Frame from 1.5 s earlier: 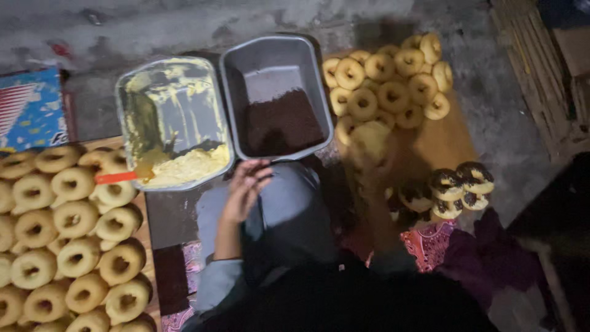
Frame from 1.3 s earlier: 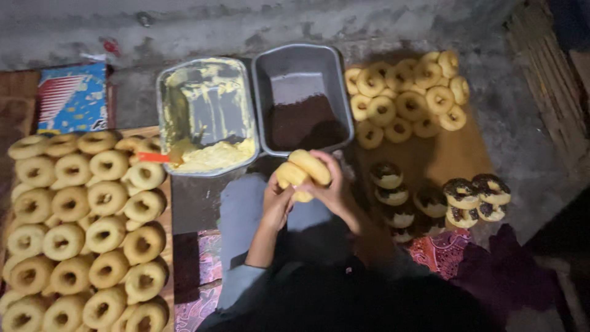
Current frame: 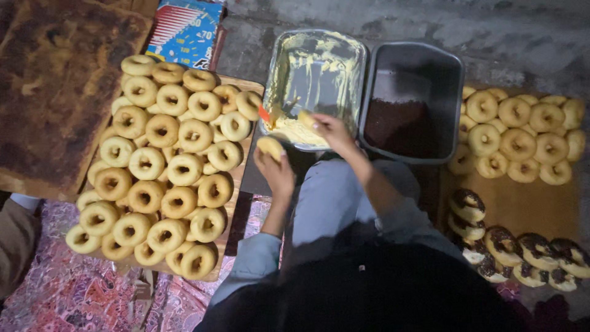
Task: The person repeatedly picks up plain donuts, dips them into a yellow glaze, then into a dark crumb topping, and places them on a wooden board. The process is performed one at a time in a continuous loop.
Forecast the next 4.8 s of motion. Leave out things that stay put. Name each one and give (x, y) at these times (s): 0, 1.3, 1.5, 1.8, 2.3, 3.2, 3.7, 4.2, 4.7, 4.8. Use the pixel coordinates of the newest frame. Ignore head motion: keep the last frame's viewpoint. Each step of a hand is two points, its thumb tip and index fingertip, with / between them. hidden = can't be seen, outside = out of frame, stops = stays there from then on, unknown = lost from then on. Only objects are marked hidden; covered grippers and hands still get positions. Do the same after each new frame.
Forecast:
ring donut: (311, 121) (306, 120) (308, 127) (291, 136) (306, 156) (372, 153) (397, 123) (401, 140) (521, 207) (521, 217)
ring donut: (270, 148) (285, 161) (278, 163) (278, 164) (288, 166) (341, 170) (321, 169) (312, 170) (320, 165) (324, 165)
left hand: (284, 153)/(269, 148) (266, 164)/(278, 152) (258, 168)/(272, 154) (255, 165)/(272, 151) (264, 168)/(285, 154) (319, 164)/(340, 155) (297, 167)/(318, 157) (290, 166)/(310, 156) (301, 161)/(320, 151) (305, 161)/(324, 151)
right hand: (316, 127)/(314, 118) (304, 142)/(301, 131) (301, 141)/(300, 128) (294, 158)/(289, 144) (311, 183)/(304, 165) (365, 181)/(373, 160) (394, 126)/(395, 115) (413, 140)/(411, 131) (536, 220)/(541, 211) (537, 228)/(545, 222)

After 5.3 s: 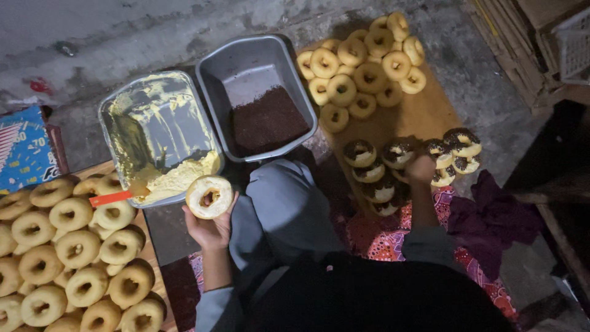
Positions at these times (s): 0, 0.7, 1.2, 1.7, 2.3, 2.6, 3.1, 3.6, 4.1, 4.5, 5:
ring donut: (400, 153) (392, 162) stops
ring donut: (209, 196) (251, 160) (257, 139) (336, 137) (388, 137) (381, 145) stops
ring donut: (341, 89) (341, 89) (341, 89) (341, 89) (341, 89) (341, 89) (341, 89) (348, 100) (247, 255) (173, 239) (158, 180)
ring donut: (370, 77) (370, 77) (370, 77) (370, 77) (370, 77) (370, 77) (365, 82) (367, 82) (224, 200) (166, 238) (158, 235)
left hand: (181, 207)/(199, 185) (191, 215)/(199, 206) (205, 225)/(194, 215) (201, 225)/(199, 209) (232, 208)/(229, 195) (231, 208)/(227, 196) (231, 210)/(227, 198) (233, 210)/(229, 198) (211, 215)/(231, 196) (136, 258)/(159, 227) (123, 257)/(145, 230)
right hand: (414, 151)/(417, 145) (259, 156)/(254, 147) (257, 146)/(251, 141) (353, 134)/(345, 128) (401, 132)/(402, 126) (402, 130)/(406, 127) (348, 94)/(353, 87) (349, 92)/(356, 83) (248, 241)/(238, 228) (186, 264)/(168, 245) (155, 199)/(145, 191)

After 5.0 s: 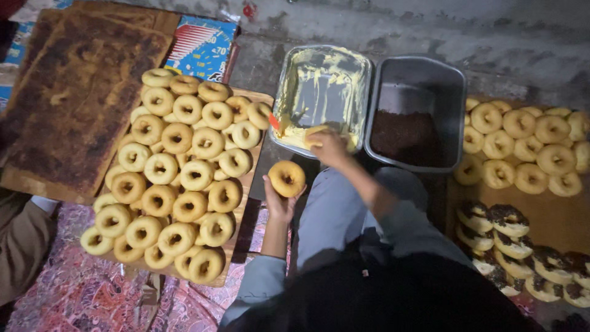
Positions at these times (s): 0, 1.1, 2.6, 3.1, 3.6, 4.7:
ring donut: (318, 136) (301, 147) (405, 124) (398, 143) (550, 230) (554, 256)
ring donut: (286, 178) (289, 178) (342, 166) (338, 166) (348, 162) (414, 221)
left hand: (262, 177)/(283, 168) (267, 180)/(285, 166) (317, 165)/(340, 153) (311, 164)/(334, 152) (323, 159)/(341, 147) (389, 195)/(407, 202)
right hand: (309, 149)/(306, 139) (298, 165)/(297, 153) (395, 132)/(401, 117) (406, 143)/(402, 136) (569, 243)/(572, 233) (415, 203)/(402, 190)

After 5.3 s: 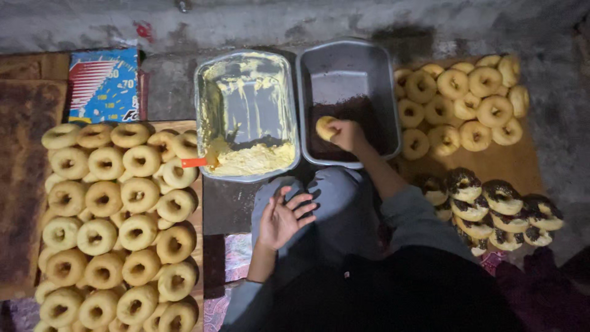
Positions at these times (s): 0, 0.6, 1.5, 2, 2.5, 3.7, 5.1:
ring donut: (327, 128) (394, 152) (495, 167) (490, 170) stops
ring donut: (414, 144) (414, 144) (414, 144) (412, 141) (357, 232) (245, 141) (237, 197)
ring donut: (444, 140) (444, 140) (444, 140) (442, 135) (355, 185) (232, 205) (230, 196)
left hand: (271, 199)/(289, 188) (275, 195)/(295, 184) (307, 193)/(325, 181) (306, 196)/(323, 183) (311, 208)/(331, 191) (207, 215)/(223, 200) (210, 202)/(228, 185)
right hand: (331, 135)/(330, 123) (427, 157)/(423, 149) (506, 164)/(513, 164) (422, 138)/(429, 130) (375, 219)/(370, 205) (248, 159)/(238, 148) (248, 211)/(235, 206)

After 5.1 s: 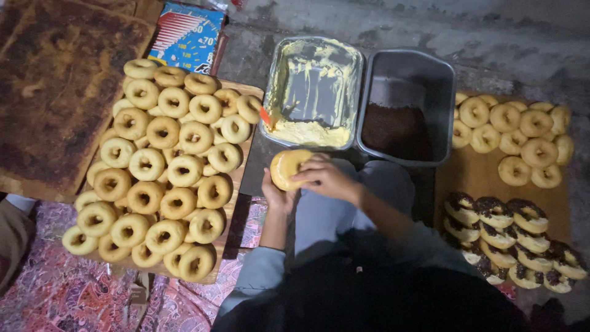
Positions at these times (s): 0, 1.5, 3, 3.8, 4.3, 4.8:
ring donut: (297, 169) (397, 171) (435, 163) outside (577, 249) (577, 249)
ring donut: (282, 171) (365, 193) (324, 186) (336, 187) (391, 216) (398, 206)
left hand: (265, 169)/(286, 158) (342, 183)/(364, 180) (306, 180)/(323, 172) (321, 184)/(336, 174) (387, 215)/(385, 203) (337, 193)/(327, 181)
right hand: (305, 184)/(296, 175) (393, 192)/(399, 176) (458, 172)/(455, 161) outside (492, 217)/(477, 207) (421, 209)/(406, 199)

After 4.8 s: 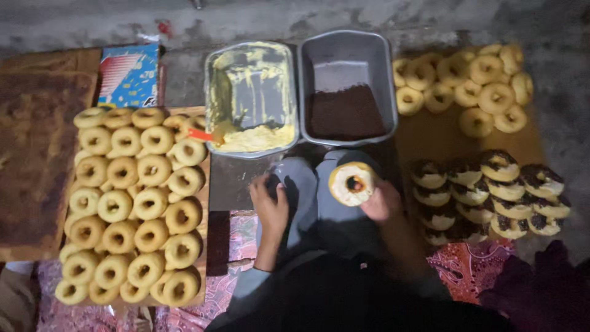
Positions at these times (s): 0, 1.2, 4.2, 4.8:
ring donut: (352, 184) (361, 110) (543, 165) (543, 165)
ring donut: (476, 122) (476, 122) (450, 130) (310, 155)
ring donut: (495, 98) (495, 98) (478, 115) (301, 202)
left hand: (283, 186)/(273, 176) (311, 178)/(283, 157) (240, 271)/(232, 260) (282, 195)/(301, 183)
right hand: (373, 181)/(358, 175) (369, 108)/(366, 103) (465, 113)/(478, 108) (316, 184)/(318, 163)

